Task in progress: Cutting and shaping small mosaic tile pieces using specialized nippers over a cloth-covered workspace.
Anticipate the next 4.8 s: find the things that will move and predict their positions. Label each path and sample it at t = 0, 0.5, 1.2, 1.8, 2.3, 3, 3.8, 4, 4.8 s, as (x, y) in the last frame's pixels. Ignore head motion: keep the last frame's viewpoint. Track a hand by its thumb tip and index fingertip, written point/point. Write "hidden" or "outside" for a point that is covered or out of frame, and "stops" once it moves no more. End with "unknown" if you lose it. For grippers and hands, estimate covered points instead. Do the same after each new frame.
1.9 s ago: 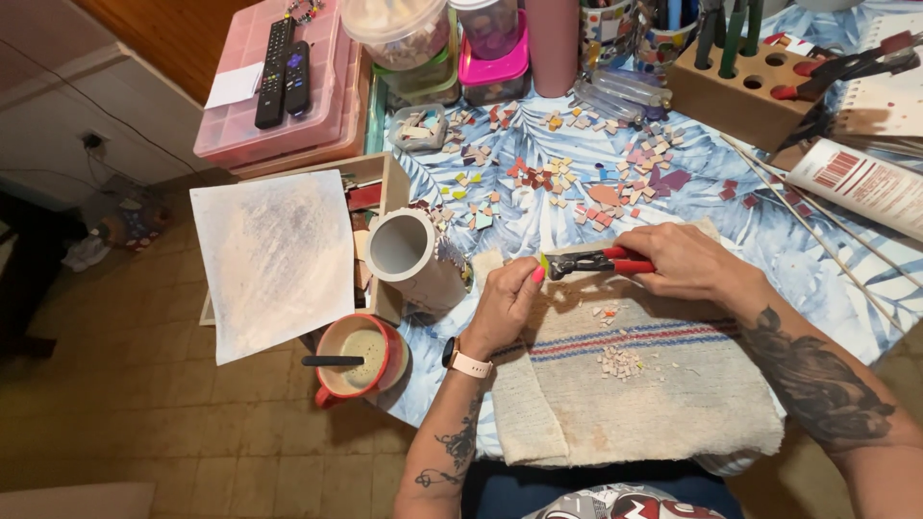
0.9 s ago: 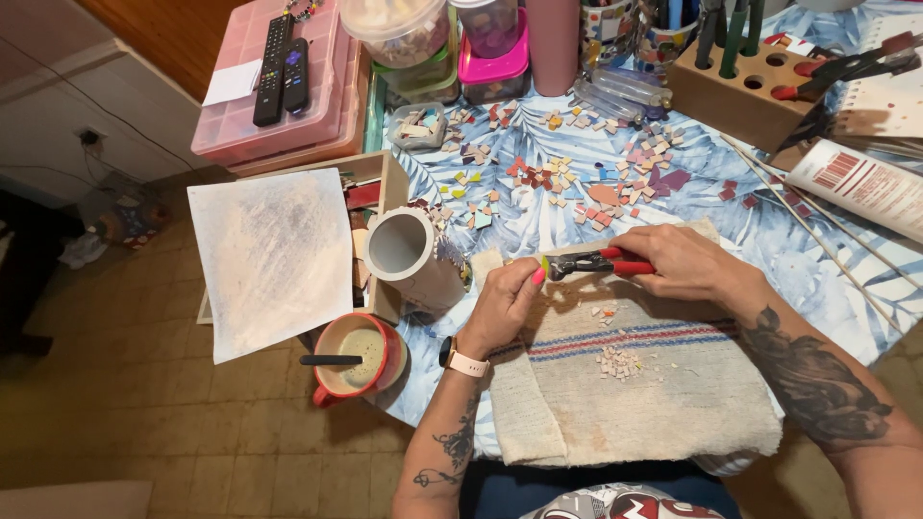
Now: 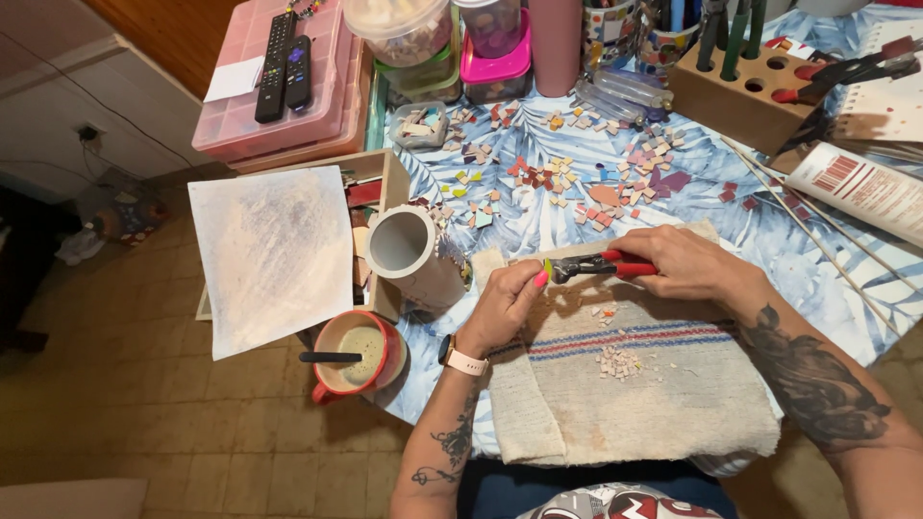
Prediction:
red-handled tile nippers: (591, 264) (591, 264) (680, 272) (694, 282) (690, 283) (621, 309) (618, 313) (621, 313) (660, 301)
yellow-green leaf-shaped tile piece: (548, 268) (548, 269) (532, 262) (545, 265) (553, 272) (569, 316) (563, 319) (565, 319) (571, 312)
left hand: (543, 274)/(538, 294) (544, 275)/(539, 296) (532, 274)/(522, 292) (542, 275)/(534, 297) (546, 280)/(531, 301) (560, 316)/(546, 333) (551, 322)/(536, 336) (551, 320)/(541, 337) (558, 314)/(546, 334)
right hand: (631, 280)/(604, 253) (630, 280)/(608, 258) (724, 297)/(729, 261) (711, 326)/(741, 280) (714, 327)/(750, 278) (669, 335)/(643, 295) (664, 331)/(645, 295) (666, 331)/(648, 299) (697, 331)/(691, 291)

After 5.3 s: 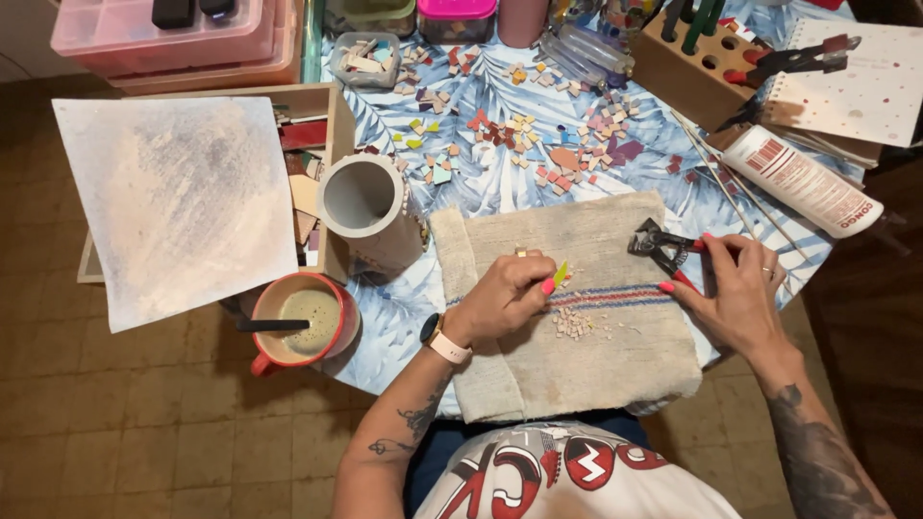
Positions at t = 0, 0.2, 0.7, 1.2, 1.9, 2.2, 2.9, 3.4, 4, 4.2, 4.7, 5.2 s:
red-handled tile nippers: (666, 247) (686, 241) stops
yellow-green leaf-shaped tile piece: (561, 272) (568, 271) (521, 226) (483, 191) stops
left hand: (554, 282)/(529, 295) (555, 284)/(540, 293) (549, 273)/(544, 267) (547, 276)/(546, 259) (557, 263)/(556, 258) (575, 266)/(555, 274) (576, 276)/(558, 274) (585, 292)/(568, 289) (531, 347)/(522, 336) (487, 393)/(480, 385) (515, 357)/(510, 349) (488, 311)/(486, 290)
right hand: (668, 288)/(702, 240) (654, 277)/(657, 235) (560, 258)/(556, 250) (477, 179)/(489, 188) (480, 165)/(483, 169) (443, 154)/(439, 155) (430, 171)/(425, 159) (639, 263)/(640, 226) (684, 304)/(696, 287) (692, 297)/(701, 293) (699, 295)/(705, 280) (607, 210)/(606, 191)

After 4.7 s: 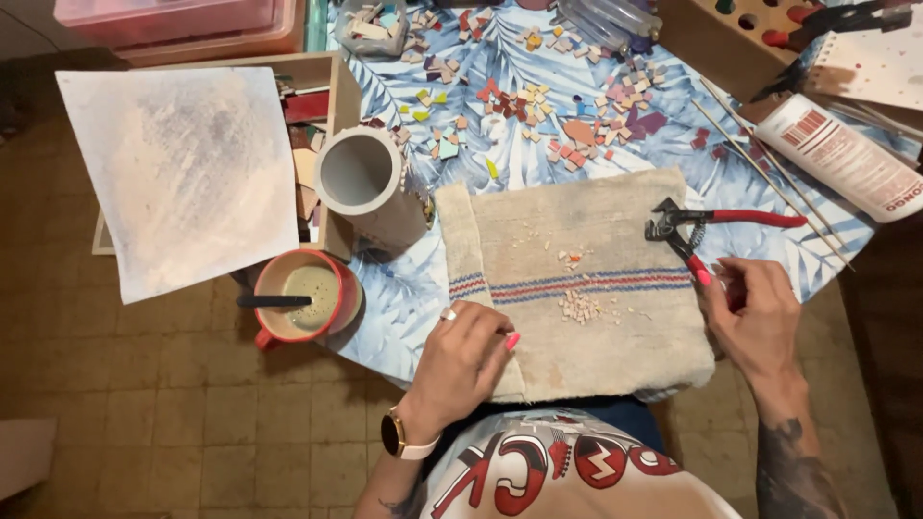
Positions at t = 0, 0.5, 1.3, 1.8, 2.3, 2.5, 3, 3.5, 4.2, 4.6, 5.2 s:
gray cylinder vase with flower mosaic: (372, 189) (372, 189) (372, 189) (371, 186) (435, 197) (453, 224) (473, 238) (588, 56) (636, 67) (527, 130) (452, 158)
left hand: (510, 339)/(506, 330) (485, 291)/(483, 269) (461, 286)/(476, 254) (471, 303)/(480, 275) (419, 330)/(436, 263) (400, 333)/(451, 275) (435, 380)/(481, 287) (571, 190)/(527, 174) (646, 238)/(626, 179) (553, 268)/(539, 220) (516, 299)/(476, 218)
right hand: (715, 278)/(721, 263) (615, 186)/(615, 166) (529, 220)/(495, 183) (361, 217)/(364, 197) (465, 180)/(449, 156) (480, 203)/(457, 171) (495, 227)/(470, 198) outside outside/(719, 14) (568, 140)/(555, 85) (497, 146)/(445, 81)

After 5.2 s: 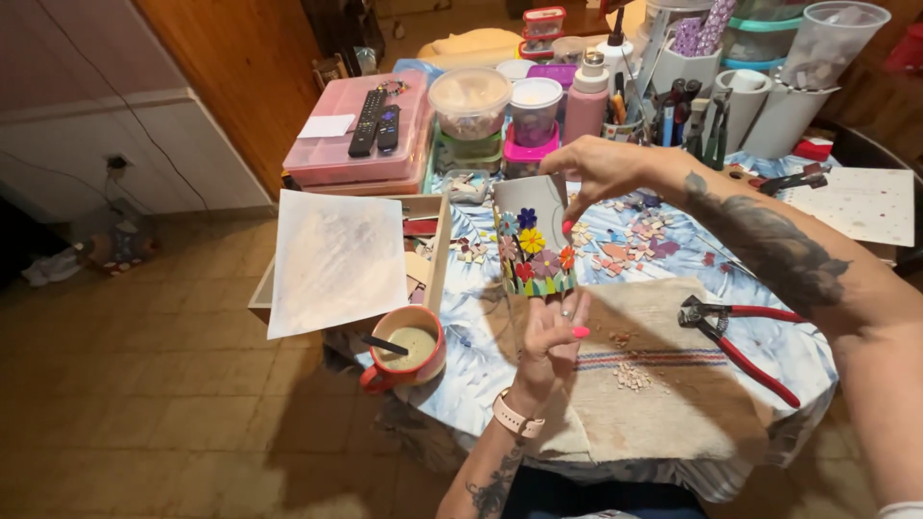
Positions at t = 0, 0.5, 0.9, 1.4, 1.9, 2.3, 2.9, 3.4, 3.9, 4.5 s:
gray cylinder vase with flower mosaic: (535, 236) (488, 237) (474, 262) (470, 272) stops
left hand: (583, 332)/(549, 279) (529, 365)/(498, 318) (545, 392)/(549, 355) (581, 387)/(556, 408) (516, 330)/(524, 324) (527, 331)/(532, 323) (523, 332)/(527, 319) (524, 344)/(528, 328) (532, 346)/(542, 333) (535, 346)/(544, 335)
right hand: (568, 223)/(537, 187) (517, 254)/(510, 221) (500, 274)/(493, 250) (502, 280)/(482, 256) (636, 285)/(623, 254) (644, 202)/(643, 197) (574, 208)/(571, 201) (612, 221)/(613, 221) (695, 249)/(695, 249) (645, 245)/(643, 239)

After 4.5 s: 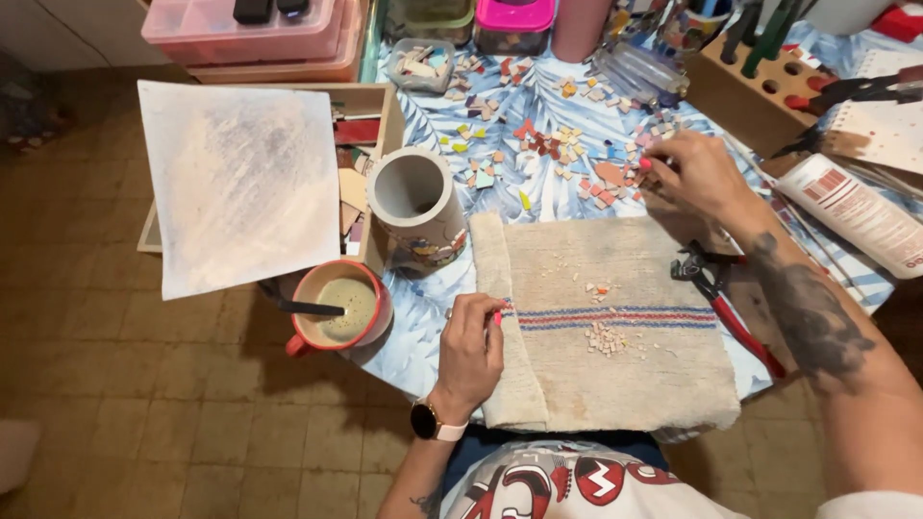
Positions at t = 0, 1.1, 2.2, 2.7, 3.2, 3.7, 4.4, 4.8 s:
small blue petal tile piece: hidden (636, 296) hidden hidden hidden hidden (625, 249) (625, 249)
left hand: (491, 318)/(502, 307) (541, 366)/(551, 343) (489, 347)/(497, 328) (495, 418)/(510, 404) (504, 416)/(520, 404) (508, 407)/(523, 395) (548, 335)/(553, 309) (575, 268)/(580, 256)
right hand: (646, 166)/(644, 157) (628, 308)/(631, 283) (599, 174)/(601, 155) (403, 330)/(389, 311) (411, 318)/(419, 318) (418, 329)/(432, 328) (642, 262)/(635, 229) (628, 244)/(629, 236)

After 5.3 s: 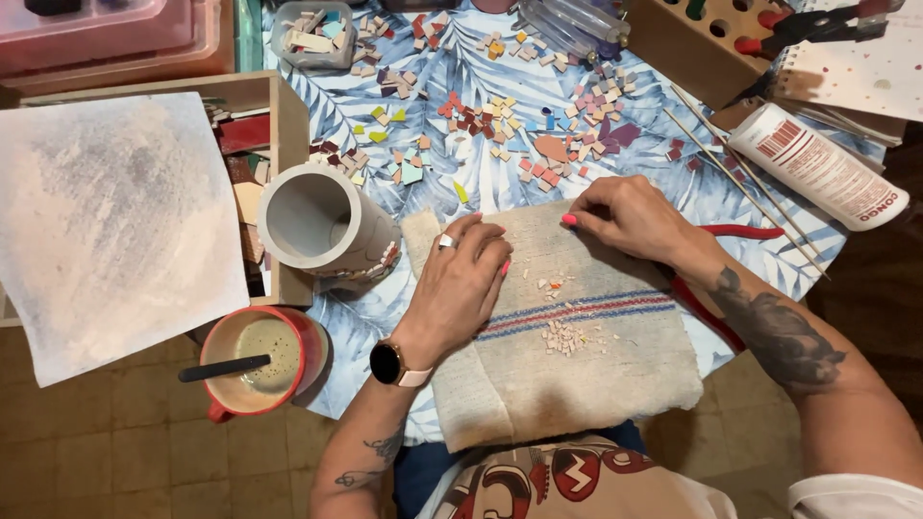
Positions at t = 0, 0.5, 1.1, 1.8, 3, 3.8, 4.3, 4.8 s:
red-handled tile nippers: (704, 238) (704, 238) (704, 238) (704, 238) (704, 238) (704, 238) (704, 238) (803, 298)
small light blue tile piece: hidden hidden hidden (558, 125) (552, 125) hidden hidden (548, 344)
left hand: (504, 265)/(507, 253) (501, 266)/(505, 252) (503, 265)/(506, 254) (500, 270)/(505, 255) (498, 267)/(506, 256) (520, 296)/(517, 242) (540, 342)/(544, 330) (542, 351)/(544, 335)
right hand: (572, 219)/(573, 216) (586, 213)/(571, 205) (585, 220)/(569, 213) (587, 130)/(582, 118) (568, 132)/(565, 117) (532, 281)/(522, 274) (667, 301)/(696, 279) (817, 310)/(819, 309)

